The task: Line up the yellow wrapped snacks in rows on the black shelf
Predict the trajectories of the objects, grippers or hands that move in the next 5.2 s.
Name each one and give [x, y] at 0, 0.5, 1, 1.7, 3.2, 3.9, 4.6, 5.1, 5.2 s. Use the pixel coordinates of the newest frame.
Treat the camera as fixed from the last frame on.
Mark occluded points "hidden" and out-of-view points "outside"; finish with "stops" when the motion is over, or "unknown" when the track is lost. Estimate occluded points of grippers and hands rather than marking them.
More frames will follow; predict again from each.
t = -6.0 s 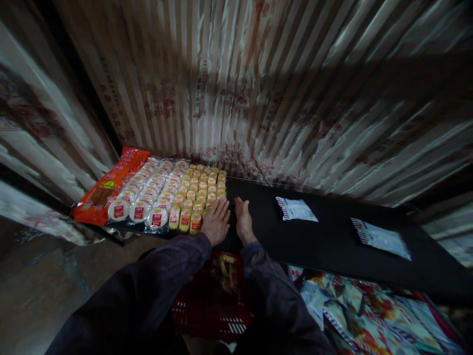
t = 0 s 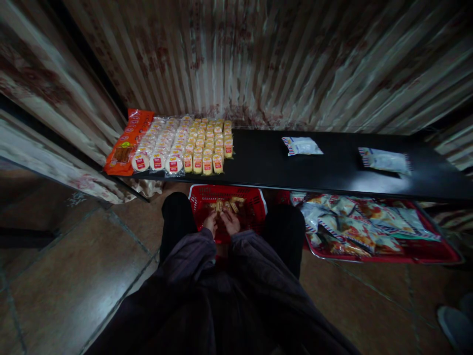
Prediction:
yellow wrapped snack: [219, 206] [226, 206] [230, 196] [238, 180] [232, 154] [230, 152] [230, 148] [229, 155] [229, 155]

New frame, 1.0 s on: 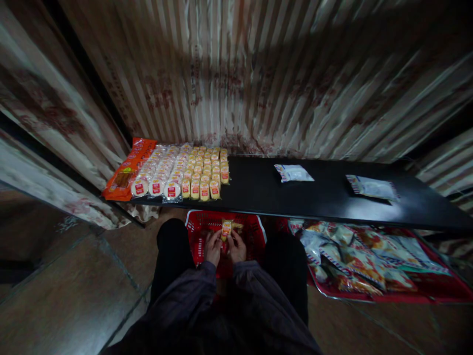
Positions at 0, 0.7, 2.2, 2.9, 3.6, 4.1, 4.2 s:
yellow wrapped snack: [227, 222] [234, 205] [228, 180] [226, 178] [225, 174] [225, 180] [225, 180]

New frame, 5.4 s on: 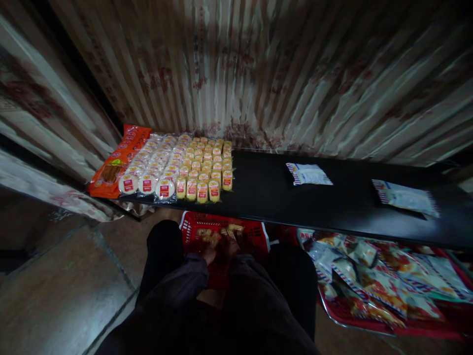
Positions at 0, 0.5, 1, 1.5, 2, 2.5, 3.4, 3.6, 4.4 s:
yellow wrapped snack: hidden hidden [219, 229] [219, 235] [216, 236] [211, 235] [210, 238] [210, 238] [222, 240]

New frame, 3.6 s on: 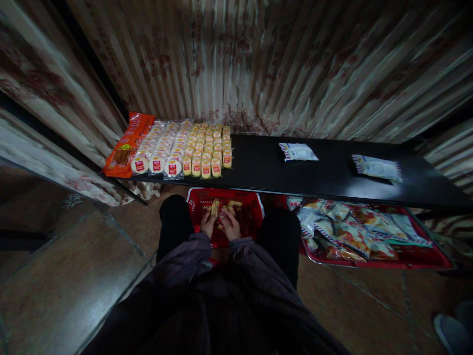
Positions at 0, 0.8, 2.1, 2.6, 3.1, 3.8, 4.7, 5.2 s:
yellow wrapped snack: [215, 208] [225, 208] [231, 201] [234, 191] [234, 179] [231, 168] [227, 167] [227, 166]

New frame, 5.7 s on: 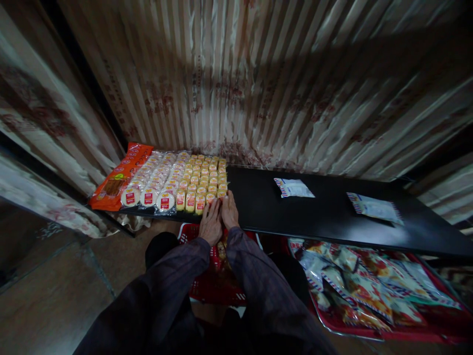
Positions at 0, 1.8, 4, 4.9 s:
yellow wrapped snack: hidden hidden [211, 258] [219, 251]

